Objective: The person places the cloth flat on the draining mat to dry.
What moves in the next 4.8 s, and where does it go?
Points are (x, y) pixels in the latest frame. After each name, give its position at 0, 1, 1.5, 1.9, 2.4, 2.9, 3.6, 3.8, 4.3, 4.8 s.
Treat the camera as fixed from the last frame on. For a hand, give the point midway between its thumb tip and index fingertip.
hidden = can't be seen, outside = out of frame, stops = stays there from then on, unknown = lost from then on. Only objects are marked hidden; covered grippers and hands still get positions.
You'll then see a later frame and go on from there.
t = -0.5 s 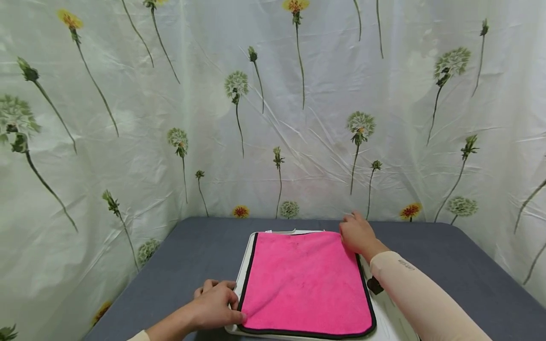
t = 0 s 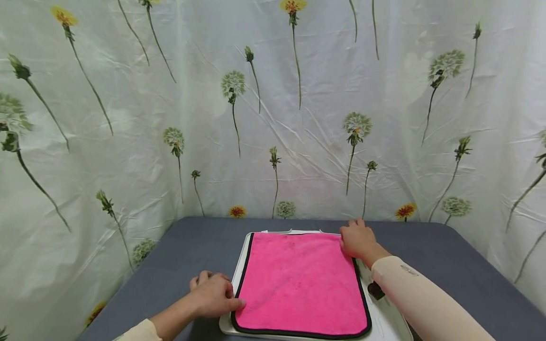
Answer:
left hand: (234, 308) (248, 246) (251, 236) (250, 235) (252, 235) (252, 230) (251, 234) (250, 235) (251, 255) (251, 294)
right hand: (341, 241) (348, 289) (352, 325) outside (350, 340) outside (351, 340) (352, 334) (351, 301) (351, 265)

